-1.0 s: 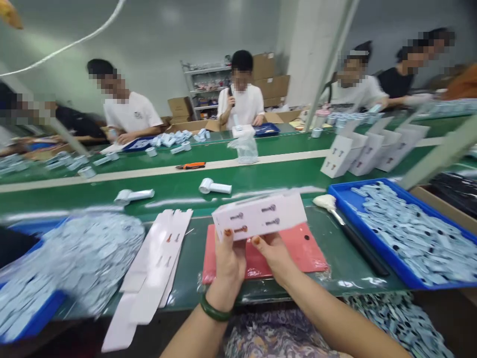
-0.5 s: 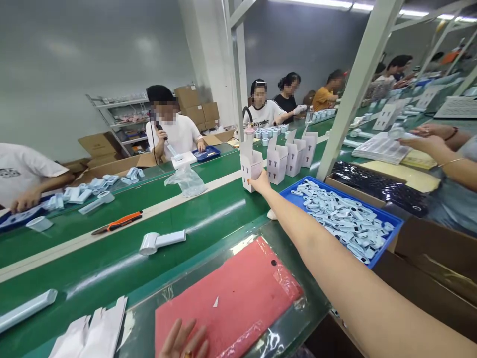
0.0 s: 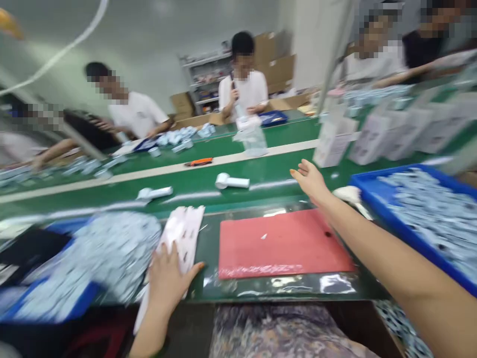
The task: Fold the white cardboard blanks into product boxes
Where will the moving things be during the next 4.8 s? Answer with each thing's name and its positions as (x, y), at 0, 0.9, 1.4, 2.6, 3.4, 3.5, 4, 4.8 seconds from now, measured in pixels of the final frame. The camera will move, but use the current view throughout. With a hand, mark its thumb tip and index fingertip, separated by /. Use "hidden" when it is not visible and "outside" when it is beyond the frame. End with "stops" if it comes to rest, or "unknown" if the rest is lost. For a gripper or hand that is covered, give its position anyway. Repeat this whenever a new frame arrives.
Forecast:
white cardboard product box: (177, 247) outside outside hidden hidden hidden hidden (238, 332)
left hand: (197, 265)/(176, 249) (193, 306)/(192, 278) outside/(234, 312) (230, 342)/(195, 277) (245, 323)/(233, 294) (241, 321)/(235, 303) outside/(200, 322) (258, 280)/(251, 261)
right hand: (288, 172)/(294, 162) (253, 322)/(230, 302) (284, 355)/(264, 334) (254, 332)/(239, 321) (243, 283)/(235, 292) (247, 289)/(228, 291) outside/(231, 242) (266, 296)/(256, 251)

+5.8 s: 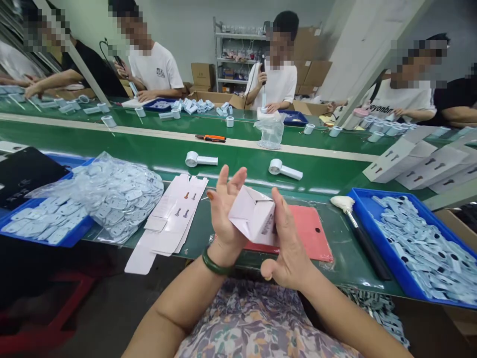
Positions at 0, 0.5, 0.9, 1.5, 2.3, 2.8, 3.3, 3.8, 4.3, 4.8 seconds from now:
white cardboard product box: (253, 216) (302, 180) (353, 151) (389, 152) (425, 159) stops
light blue handheld fan body: (285, 169) (285, 169) (285, 169) (285, 169) (316, 172) (294, 215) (317, 221) (293, 231) (298, 232) (295, 227)
small light blue cover plate: hidden hidden hidden hidden hidden (284, 219) (300, 223) (281, 231) (289, 235) (286, 231)
left hand: (218, 208)/(238, 182) (259, 182)/(250, 170) (288, 191)/(282, 188) unknown
right hand: (271, 263)/(285, 190) (285, 224)/(272, 209) (335, 162)/(344, 160) (374, 166)/(383, 169) (380, 189)/(372, 187) (288, 215)/(286, 219) (287, 227)/(289, 220) (282, 235)/(275, 223) (288, 241)/(280, 226) (287, 237)/(280, 225)

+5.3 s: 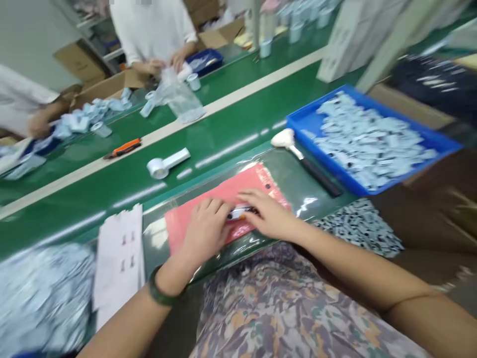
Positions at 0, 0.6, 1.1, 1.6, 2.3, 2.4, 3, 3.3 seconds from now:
light blue handheld fan body: (236, 213) (205, 125) (213, 125) stops
light blue handheld fan body: (168, 163) (168, 163) (179, 175) (191, 189) (219, 211) (219, 211) (232, 220) (234, 216)
small light blue cover plate: hidden hidden (280, 135) (247, 192) (227, 208) (227, 208) (235, 217) (237, 214)
left hand: (226, 218)/(232, 210) (199, 127)/(208, 127) unknown
right hand: (244, 211)/(234, 199) (312, 134)/(302, 132) (286, 140)/(280, 136) (254, 198)/(250, 190) (231, 206)/(228, 206) (231, 205)/(229, 207) (236, 222)/(225, 213) (233, 224)/(224, 213)

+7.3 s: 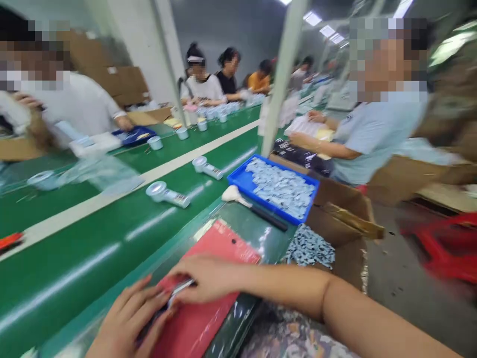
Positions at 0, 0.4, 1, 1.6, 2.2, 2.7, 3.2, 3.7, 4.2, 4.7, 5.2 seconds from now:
light blue handheld fan body: (165, 303) (150, 343) (146, 266) (165, 208) stops
right hand: (171, 306)/(166, 289) (186, 312)/(172, 303) (192, 287)/(180, 264) unknown

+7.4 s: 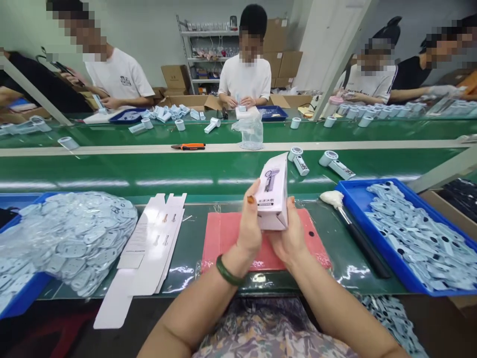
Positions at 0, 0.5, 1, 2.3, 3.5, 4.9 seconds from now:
white cardboard product box: (273, 194) (274, 142) (285, 148) stops
white cardboard product box: (149, 249) (149, 249) (153, 240) (230, 347) (234, 308) (252, 263)
left hand: (248, 192)/(259, 180) (233, 214)/(227, 198) (176, 243)/(159, 226) (207, 316)/(216, 286) (220, 314)/(204, 277) (251, 251)/(243, 212)
right hand: (287, 193)/(264, 187) (264, 163)/(282, 150) (263, 168)/(281, 157) (263, 329)/(244, 317) (235, 290)/(228, 266) (257, 266)/(259, 228)

